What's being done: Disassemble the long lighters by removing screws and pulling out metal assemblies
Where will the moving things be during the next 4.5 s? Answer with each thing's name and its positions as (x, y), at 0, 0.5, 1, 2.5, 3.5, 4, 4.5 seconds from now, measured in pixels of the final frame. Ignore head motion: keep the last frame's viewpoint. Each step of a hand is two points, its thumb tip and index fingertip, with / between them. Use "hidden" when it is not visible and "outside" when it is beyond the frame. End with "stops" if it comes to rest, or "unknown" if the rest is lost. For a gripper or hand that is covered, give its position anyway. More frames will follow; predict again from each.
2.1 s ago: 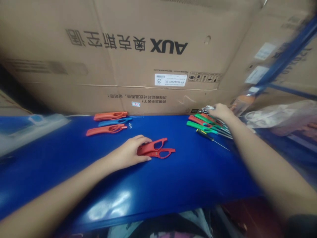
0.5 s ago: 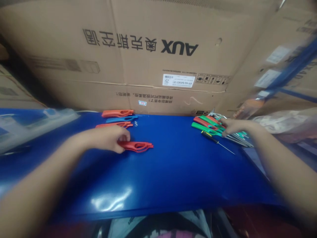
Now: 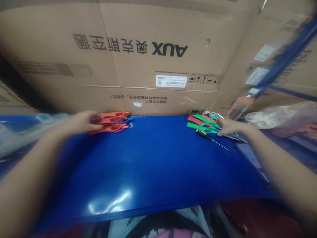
green long lighter: (200, 127) (200, 127) (196, 123) (166, 164) (166, 159) (165, 154) (164, 151)
green long lighter: (205, 120) (200, 119) (196, 116) (164, 152) (163, 143) stops
red long lighter: (199, 122) (197, 121) (192, 118) (164, 143) (160, 134) stops
orange long lighter: (208, 118) (208, 121) (204, 116) (164, 136) (163, 128) stops
left hand: (107, 125)/(100, 120) (111, 123)/(109, 121) (123, 127)/(122, 125) (158, 169)/(159, 140) (162, 161)/(165, 153) (159, 157)/(163, 152) (155, 154)/(160, 152)
right hand: (218, 133)/(215, 125) (215, 131)/(213, 127) (211, 129)/(208, 124) (179, 135)/(173, 130) (166, 168)/(168, 154) (165, 161)/(166, 152) (168, 161)/(170, 150)

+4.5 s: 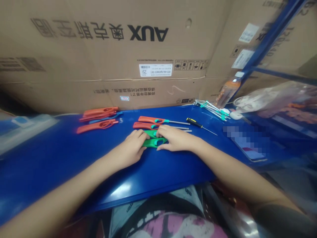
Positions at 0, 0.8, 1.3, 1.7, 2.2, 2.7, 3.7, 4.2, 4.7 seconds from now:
green long lighter: (154, 142) (153, 146) (151, 146) (153, 145) (153, 164) (146, 145) (140, 146) stops
green long lighter: (151, 134) (151, 134) (151, 134) (151, 134) (151, 134) (149, 130) (147, 158) (143, 169) (141, 135)
left hand: (145, 146)/(149, 143) (150, 149)/(150, 145) (148, 150)/(150, 144) (153, 152)/(152, 145) (151, 175)/(141, 170) (150, 153)/(147, 146) (148, 168)/(148, 169) (140, 182)/(139, 187) (147, 143)/(140, 140)
right hand: (158, 151)/(159, 140) (159, 152)/(157, 143) (158, 151)/(159, 142) (162, 148)/(166, 144) (171, 167)/(176, 164) (164, 132)/(163, 129) (162, 164)/(167, 161) (169, 172)/(176, 169) (167, 125)/(166, 124)

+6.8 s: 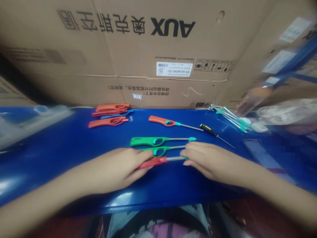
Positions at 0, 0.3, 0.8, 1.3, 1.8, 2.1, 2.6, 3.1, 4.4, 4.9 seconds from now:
green long lighter: (155, 151) (155, 151) (155, 151) (155, 151) (155, 151) (155, 151) (155, 151) (155, 151) (161, 145) (159, 149)
red long lighter: (154, 162) (157, 132) (163, 127) stops
orange long lighter: (162, 121) (163, 121) (162, 119) (150, 167) (151, 119) (160, 120) stops
left hand: (153, 165)/(153, 164) (161, 141)/(153, 136) (162, 128)/(162, 115) (147, 170)/(144, 170) (152, 124)/(152, 121) (164, 127)/(166, 119) (166, 131)/(168, 121) (166, 132)/(167, 121) (154, 147)/(157, 145) (154, 151)/(155, 148)
right hand: (185, 162)/(186, 162) (176, 121)/(173, 120) (174, 124)/(175, 123) (200, 165)/(198, 157) (175, 130)/(174, 127) (176, 131)/(175, 130) (183, 122)/(183, 117) (178, 127)/(177, 118) (164, 151)/(168, 142) (164, 154)/(167, 146)

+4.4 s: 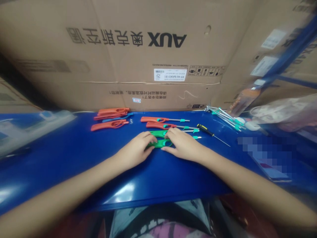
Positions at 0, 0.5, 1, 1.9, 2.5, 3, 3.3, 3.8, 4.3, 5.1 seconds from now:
green long lighter: (159, 143) (158, 147) (158, 149) (161, 139) (160, 150) (160, 150) (160, 150) (160, 150) (157, 150) (159, 146)
green lighter shell half: hidden hidden hidden hidden (148, 123) (155, 140) (150, 134) (150, 133) (156, 146) (155, 147)
metal lighter tube assembly: hidden hidden hidden hidden (168, 137) (171, 136) (187, 115) (166, 145) (169, 152) (213, 114)
left hand: (153, 147)/(156, 145) (153, 150)/(154, 148) (153, 152)/(154, 150) (158, 146)/(159, 140) (149, 134)/(146, 128) (158, 145)/(155, 143) (154, 139)/(149, 140) (161, 145)/(162, 143) (157, 153)/(156, 148) (155, 151)/(157, 142)
right hand: (163, 150)/(166, 142) (163, 153)/(166, 145) (160, 155)/(165, 147) (164, 148)/(170, 139) (168, 136)/(169, 140) (169, 134)/(169, 138) (182, 114)/(184, 121) (159, 148)/(160, 142) (165, 155)/(166, 153) (207, 117)/(213, 113)

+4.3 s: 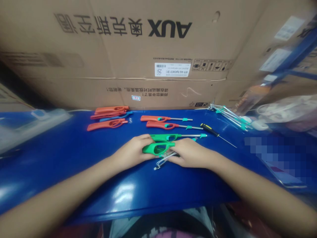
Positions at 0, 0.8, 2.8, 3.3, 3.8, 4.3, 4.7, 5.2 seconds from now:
green long lighter: (158, 153) (161, 148) (84, 133) (102, 132) stops
green long lighter: (164, 138) (164, 138) (168, 154) (164, 157) (162, 140) (160, 150) stops
green lighter shell half: (158, 148) (157, 149) hidden hidden hidden (147, 120) (152, 139) (153, 140)
metal lighter tube assembly: (172, 155) (218, 113) hidden hidden hidden hidden hidden hidden
left hand: (159, 156)/(158, 150) (156, 154)/(158, 143) (140, 143)/(142, 137) (160, 160)/(161, 155) (157, 143)/(157, 140) (148, 130)/(146, 128) (157, 147)/(151, 136) (154, 145)/(154, 144)
right hand: (168, 157)/(168, 156) (211, 116)/(218, 111) (176, 162)/(175, 151) (167, 166)/(167, 155) (167, 146)/(171, 135) (170, 140)/(172, 144) (170, 142)/(176, 146) (172, 137)/(176, 141)

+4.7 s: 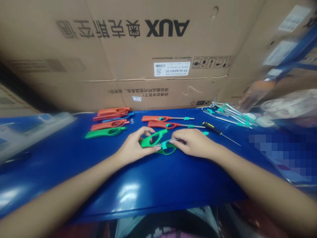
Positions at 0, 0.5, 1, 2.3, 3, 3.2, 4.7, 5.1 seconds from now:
green long lighter: (164, 150) (164, 150) (164, 150) (164, 150) (164, 150) (165, 149) hidden (107, 126)
red long lighter: (163, 125) (163, 125) (163, 125) (163, 125) (163, 125) (163, 125) (160, 125) (160, 137)
green lighter shell half: (154, 139) (155, 140) (140, 124) (157, 142) (158, 142) (158, 142) hidden (109, 123)
metal lighter tube assembly: (173, 141) (175, 137) (191, 114) (162, 170) (166, 161) (164, 176) hidden hidden
left hand: (158, 147)/(153, 136) (155, 145)/(156, 144) (149, 133)/(146, 131) (157, 147)/(161, 137) (153, 147)/(160, 140) (155, 150)/(159, 140) unknown
right hand: (172, 142)/(177, 146) (173, 137)/(177, 140) (187, 116)/(192, 124) (164, 176)/(155, 167) (160, 185)/(161, 162) (158, 188)/(158, 177) (170, 137)/(165, 127) (166, 147)/(168, 146)

